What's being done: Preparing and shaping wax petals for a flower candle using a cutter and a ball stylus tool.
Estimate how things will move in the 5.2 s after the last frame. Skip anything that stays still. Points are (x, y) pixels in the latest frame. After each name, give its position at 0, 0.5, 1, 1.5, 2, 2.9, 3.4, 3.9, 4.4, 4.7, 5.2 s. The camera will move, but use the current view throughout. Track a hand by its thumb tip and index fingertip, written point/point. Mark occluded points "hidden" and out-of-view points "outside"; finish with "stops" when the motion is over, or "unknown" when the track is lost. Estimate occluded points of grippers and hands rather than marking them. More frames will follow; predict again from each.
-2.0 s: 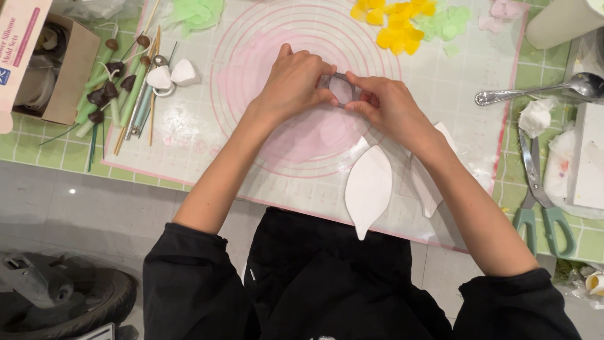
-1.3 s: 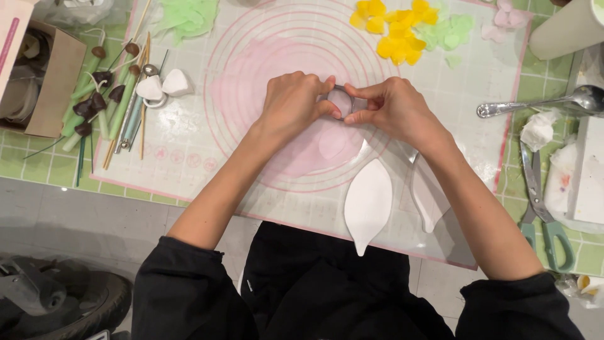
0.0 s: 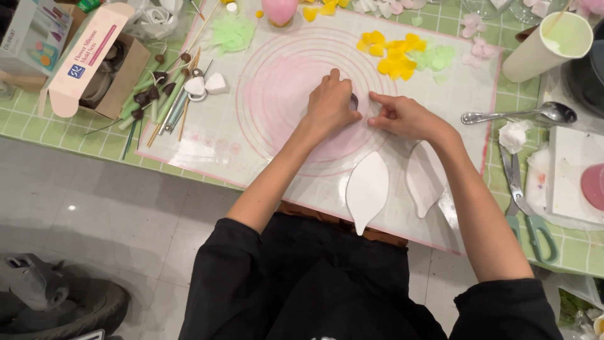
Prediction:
metal petal cutter: (351, 102) (345, 83) (296, 62) (292, 64) (298, 75) (303, 74) (303, 74) (272, 43) (293, 59) (304, 65) (243, 107)
pink wax petal: hidden hidden hidden hidden hidden hidden hidden hidden (305, 66) (321, 78) (421, 149)
left hand: (357, 118)/(345, 94) (353, 100)/(342, 73) (301, 76)/(295, 42) (285, 80)/(297, 49) (295, 95)/(304, 62) (299, 101)/(304, 75) (309, 91)/(301, 73) (281, 49)/(269, 28) (286, 59)/(291, 44) (300, 67)/(303, 52) (255, 114)/(241, 93)
right hand: (371, 124)/(368, 93) (373, 122)/(370, 97) (372, 117)/(368, 95) (368, 94)/(362, 80) (314, 83)/(310, 59) (305, 89)/(307, 66) (346, 73)/(336, 64) (346, 72)/(336, 65) (320, 74)/(315, 54) (331, 82)/(335, 79) (423, 150)/(421, 143)

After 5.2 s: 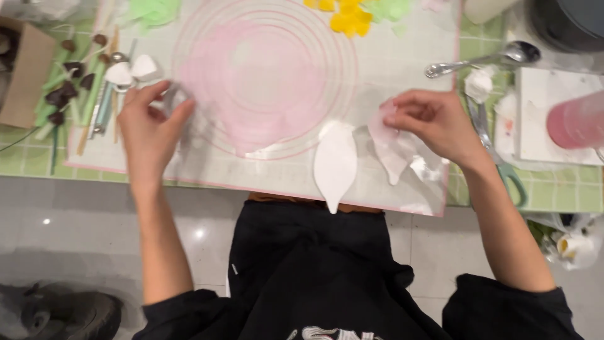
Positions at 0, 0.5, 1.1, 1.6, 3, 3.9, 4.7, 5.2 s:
metal petal cutter: (173, 101) (184, 116) stops
pink wax petal: (388, 114) (400, 150) (401, 152) (402, 152) hidden hidden hidden hidden
white leaf-shaped silicone mold half: (335, 164) (335, 164) (335, 164) (341, 163) (411, 133) stops
left hand: (193, 104)/(169, 81) (246, 102)/(230, 76) (297, 139)/(291, 114) (340, 189)/(334, 156) (418, 134)/(437, 105) (431, 135)/(433, 107) (433, 143)/(433, 116) (412, 190)/(421, 151)
right hand: (390, 116)/(387, 106) (404, 149)/(403, 143) (401, 150)/(405, 136) (402, 152)/(406, 131) (409, 155)/(412, 147) (413, 156)/(416, 149) (412, 158)/(420, 155) (415, 157)/(418, 148)

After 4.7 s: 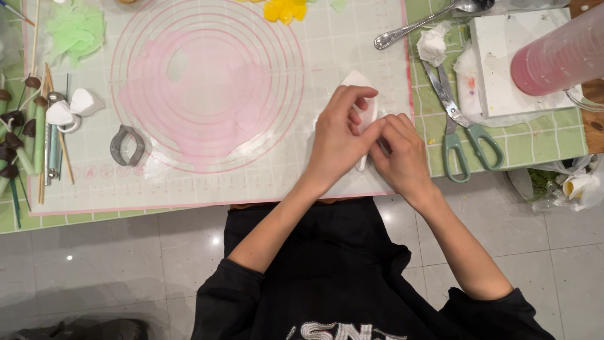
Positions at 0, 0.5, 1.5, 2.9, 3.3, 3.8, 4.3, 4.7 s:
white leaf-shaped silicone mold half: (368, 107) (368, 107) hidden hidden hidden (367, 153) stops
left hand: (381, 122)/(375, 95) (369, 176)/(368, 134) (373, 149)/(366, 128) (366, 174)/(369, 149) (359, 176)/(360, 168) (365, 171)/(368, 142) (356, 150)/(364, 141) (363, 160)/(364, 138)
right hand: (370, 139)/(376, 135) (372, 138)/(373, 128) (386, 130)/(386, 125) (386, 143)/(382, 129) (381, 169)/(376, 151) (376, 155)/(377, 144) (373, 158)/(375, 134) (378, 146)/(375, 136)

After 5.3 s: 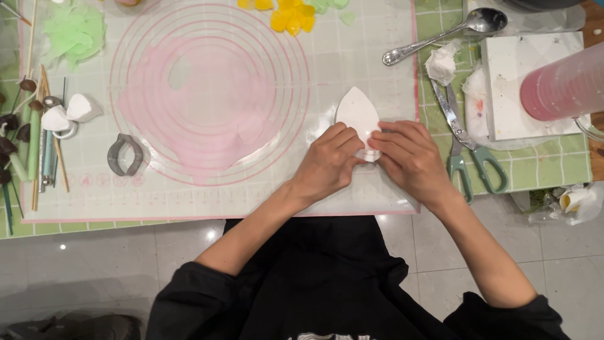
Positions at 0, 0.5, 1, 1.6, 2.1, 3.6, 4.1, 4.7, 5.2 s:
white leaf-shaped silicone mold half: (359, 123) (362, 125) (362, 126) (365, 125) (366, 123) (370, 100) (366, 118) (362, 120) (364, 131)
white leaf-shaped silicone mold half: (370, 158) (369, 163) (369, 160) (366, 158) (370, 153) (372, 111) (367, 139) (371, 172) (367, 170)
left hand: (357, 161)/(358, 153) (350, 155)/(358, 149) (356, 165)/(362, 146) (345, 144)/(354, 141) (350, 142)/(357, 138) (360, 129)/(366, 115) (374, 150)/(372, 117) (380, 190)/(376, 150) (335, 146)/(364, 138)
right hand: (376, 159)/(373, 139) (386, 151)/(375, 140) (388, 149)/(377, 139) (380, 151)/(375, 131) (396, 145)/(375, 131) (373, 125)/(383, 112) (384, 135)/(382, 124) (384, 151)/(376, 130) (389, 169)/(403, 142)

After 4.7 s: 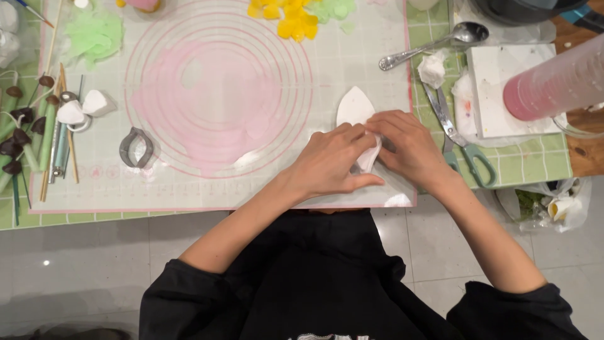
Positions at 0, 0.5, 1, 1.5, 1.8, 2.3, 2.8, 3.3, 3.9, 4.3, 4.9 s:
pink wax petal: hidden hidden hidden hidden (371, 140) (436, 115) (371, 129) (338, 121) (321, 110) (314, 111) (333, 110)
white leaf-shaped silicone mold half: (357, 119) (358, 127) (357, 108) (362, 112) (361, 110) (356, 123) (349, 154) stops
white leaf-shaped silicone mold half: (367, 159) (356, 157) (345, 156) stops
teal-handled ball stylus: (61, 139) (61, 139) (61, 139) (61, 139) (61, 139) (61, 139) (61, 139) (61, 139) (61, 139) (59, 154) outside
left hand: (376, 181)/(370, 145) (333, 141)/(359, 132) (339, 120)/(345, 112) (360, 126)/(367, 115) (357, 122)/(363, 111) (371, 140)/(372, 123) (363, 125)/(361, 118) (334, 123)/(323, 107) (33, 176)/(24, 168) (66, 162)/(54, 163) outside
right hand: (377, 148)/(370, 129) (383, 163)/(394, 139) (362, 142)/(361, 117) (369, 143)/(368, 122) (376, 142)/(378, 121) (447, 133)/(440, 113) (384, 121)/(352, 118) (370, 70)/(302, 68) (315, 77)/(291, 65) (321, 63)/(285, 66) (348, 61)/(305, 63)

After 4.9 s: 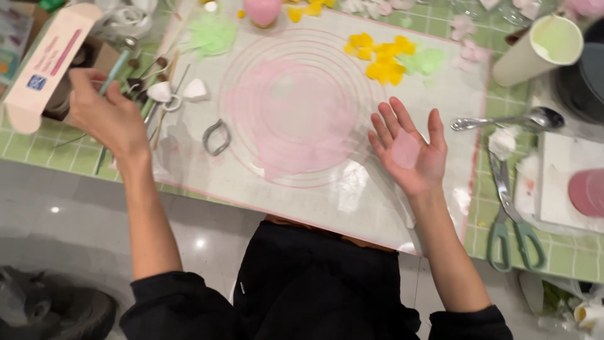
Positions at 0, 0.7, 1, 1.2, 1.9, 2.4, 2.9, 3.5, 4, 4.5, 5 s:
pink wax petal: (405, 150) (419, 153) (422, 157) (422, 155) (424, 155) (426, 151) (426, 155) (426, 154) (428, 159) (427, 158) (421, 159)
teal-handled ball stylus: (114, 72) (398, 152) (402, 150) (401, 147) (397, 145) (390, 149) (395, 144) (392, 166) (406, 174) (402, 156) (399, 152)
left hand: (112, 94)/(105, 85) (392, 157)/(386, 153) (397, 154)/(386, 155) (393, 149)/(381, 157) (394, 148)/(378, 152) (388, 155)/(380, 150) (388, 143)/(376, 150) (385, 169)/(380, 168) (397, 181)/(395, 178) (393, 161)/(391, 164) (392, 153)/(385, 152)
right hand: (435, 112)/(393, 102) (468, 123)/(422, 104) (473, 125)/(434, 115) (474, 125)/(434, 113) (473, 126)/(429, 111) (471, 124)/(430, 107) (470, 124)/(428, 109) (466, 127)/(434, 112) (483, 130)/(435, 107) (485, 128)/(431, 106) (475, 128)/(423, 110)

